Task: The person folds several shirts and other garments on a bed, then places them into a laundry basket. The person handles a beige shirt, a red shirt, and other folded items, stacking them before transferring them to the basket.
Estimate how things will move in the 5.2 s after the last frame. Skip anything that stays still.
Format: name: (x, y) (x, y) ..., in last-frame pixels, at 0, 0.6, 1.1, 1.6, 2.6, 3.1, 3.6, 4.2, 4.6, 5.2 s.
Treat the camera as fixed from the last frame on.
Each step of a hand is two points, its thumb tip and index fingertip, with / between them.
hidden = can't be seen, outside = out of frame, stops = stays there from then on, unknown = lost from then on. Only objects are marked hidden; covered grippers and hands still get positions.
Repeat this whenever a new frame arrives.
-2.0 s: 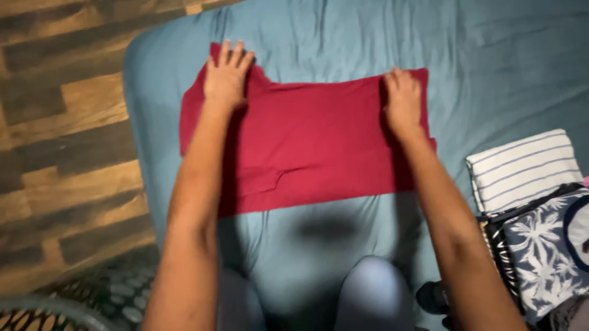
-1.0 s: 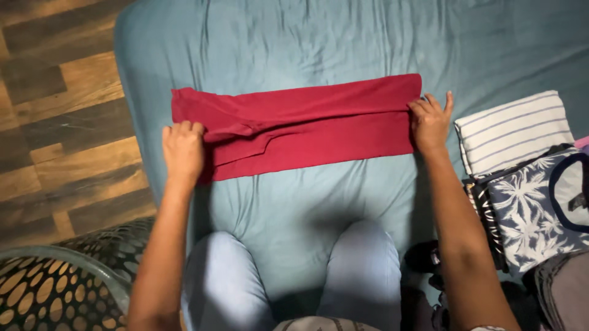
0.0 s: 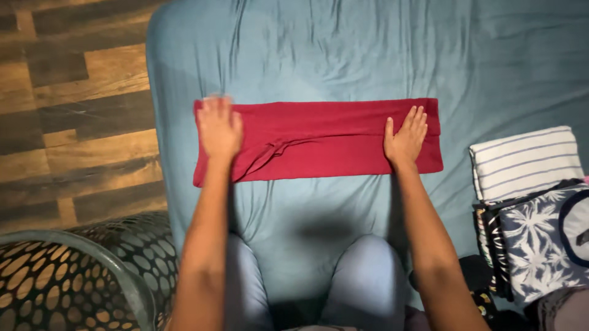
red T-shirt with yellow and white lettering: (318, 140) (320, 139) (322, 134) (325, 126) (296, 124) (282, 125) (261, 127) (255, 129) (263, 129) (291, 132)
left hand: (237, 113)/(230, 97) (208, 114)/(209, 116) (231, 140)/(231, 134) (218, 94)/(211, 87) (343, 120)/(346, 112) (309, 126)/(294, 98) (299, 126)/(291, 109) (232, 137)/(216, 119) (259, 136)/(250, 117) (297, 138)/(290, 123)
right hand: (389, 119)/(416, 106) (379, 119)/(395, 99) (274, 132)/(278, 130) (332, 110)/(331, 96) (372, 126)/(369, 104) (352, 129)/(365, 115) (305, 157)/(300, 122) (267, 142)/(272, 114) (283, 132)/(309, 112) (326, 172)/(320, 159)

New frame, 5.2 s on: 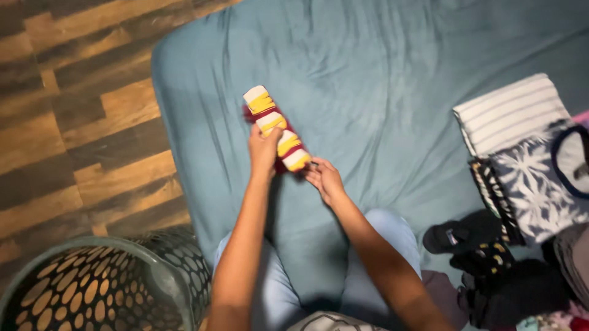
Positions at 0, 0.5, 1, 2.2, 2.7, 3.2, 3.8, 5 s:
red T-shirt with yellow and white lettering: (277, 131) (473, 183) outside outside stops
folded white striped garment: (509, 112) (509, 112) (509, 112) (509, 112) (517, 97) (441, 128) (238, 253) (188, 290)
left hand: (279, 129)/(273, 119) (451, 204)/(448, 194) (534, 233)/(540, 217) (476, 129)/(462, 123) (494, 125)/(485, 117) (422, 144)/(412, 117) outside/(200, 306) (178, 316)/(174, 314)
right hand: (316, 163)/(310, 155) (488, 185)/(474, 166) outside (579, 161)/outside (512, 149)/(543, 139) (513, 155)/(543, 145) (296, 207)/(272, 211) (194, 262)/(191, 254)

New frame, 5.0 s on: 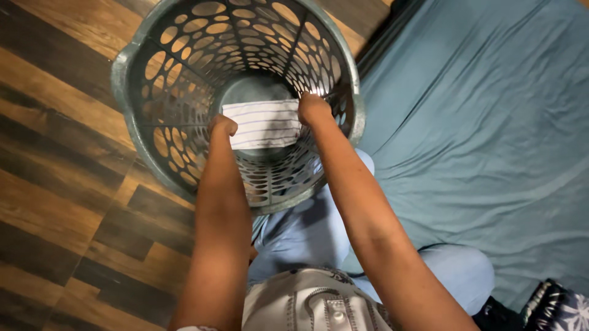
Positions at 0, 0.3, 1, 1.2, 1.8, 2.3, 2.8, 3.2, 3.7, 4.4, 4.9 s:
folded white striped garment: (262, 124) (277, 127) stops
folded stack topped by a blue palm-print shirt: (563, 311) (563, 311) (563, 311) (563, 311) (547, 314) (561, 327) (529, 244) (583, 261) outside stops
left hand: (232, 132)/(226, 128) (250, 93)/(247, 87) (556, 213)/(549, 206) (573, 279)/(564, 272) outside/(567, 319) outside (558, 249)/(553, 228) outside outside outside outside
right hand: (307, 111)/(307, 103) (309, 108)/(304, 102) (559, 227)/(587, 216) (581, 289)/outside outside outside (536, 329)/(517, 291) outside/(531, 321) outside outside outside

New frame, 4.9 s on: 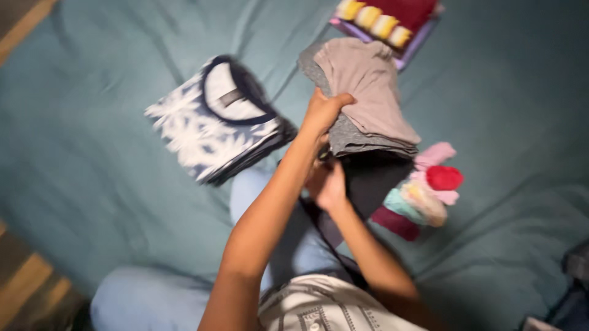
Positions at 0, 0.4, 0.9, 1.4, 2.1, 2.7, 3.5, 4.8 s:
folded stack topped by a blue palm-print shirt: (219, 120) (219, 120) (219, 120) (219, 120) (219, 120) (219, 120) (184, 134) outside
folded stack of beige and gray garments: (362, 97) (199, 191) outside outside outside outside outside hidden
left hand: (351, 98)/(336, 78) (133, 262)/(134, 227) outside outside outside outside (165, 144)/(181, 138) outside
right hand: (323, 162)/(318, 168) (257, 161)/(240, 162) outside outside outside outside (206, 148)/(217, 108) outside

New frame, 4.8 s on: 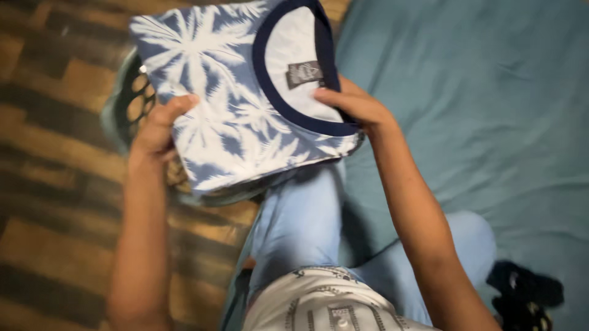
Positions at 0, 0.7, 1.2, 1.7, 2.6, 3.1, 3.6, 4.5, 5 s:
red T-shirt with yellow and white lettering: outside outside outside outside outside outside outside outside (469, 167)
folded stack topped by a blue palm-print shirt: (248, 92) (216, 113) (224, 136) stops
folded stack of tan, pink and purple shirts: outside outside outside outside outside outside outside outside (468, 181)
left hand: (189, 102)/(198, 89) (187, 116)/(194, 115) (217, 138)/(208, 140) (243, 90)/(236, 78) (558, 251)/(584, 226) (546, 277)/(566, 264) (539, 274)/(560, 263) (549, 213)/(547, 207) (421, 128)/(420, 131)
right hand: (319, 95)/(312, 73) (237, 111)/(253, 100) (249, 126)/(257, 104) (262, 97)/(261, 66) (545, 260)/(564, 257) outside outside (524, 233)/(508, 215) (531, 198)/(475, 191)

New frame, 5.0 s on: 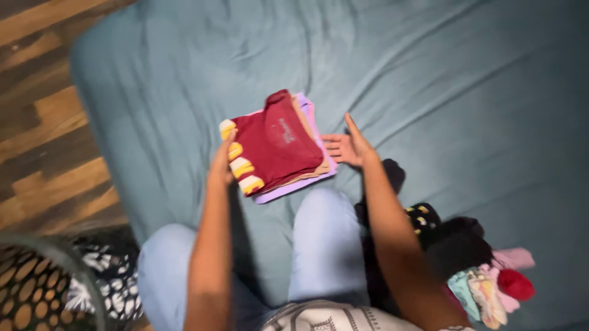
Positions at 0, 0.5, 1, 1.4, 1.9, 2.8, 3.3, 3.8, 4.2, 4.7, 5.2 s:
red T-shirt with yellow and white lettering: (272, 144) (254, 152) outside (15, 300) (68, 284) (62, 293) stops
folded stack of tan, pink and purple shirts: (285, 152) (268, 161) (47, 256) (49, 284) (99, 270) (89, 283) stops
folded black garment: (456, 250) (456, 250) (456, 250) (456, 250) (456, 250) (456, 250) (456, 250) (449, 242) (440, 243) (431, 249) (330, 267)
left hand: (233, 135)/(239, 134) (244, 173)/(244, 163) outside outside (76, 290)/(36, 314) (267, 222)/(263, 205) (423, 233)/(424, 220) (441, 253)/(427, 236) (423, 238)/(420, 243) (425, 258)/(427, 247) (287, 306)/(297, 277)
right hand: (348, 114)/(318, 138) (284, 159)/(284, 137) (26, 277)/(3, 225) (28, 301)/(16, 281) (99, 280)/(71, 252) (278, 229)/(294, 203) (439, 278)/(464, 269) (436, 286)/(439, 279) (449, 273)/(441, 260) (457, 289)/(435, 267) (390, 275)/(364, 261)

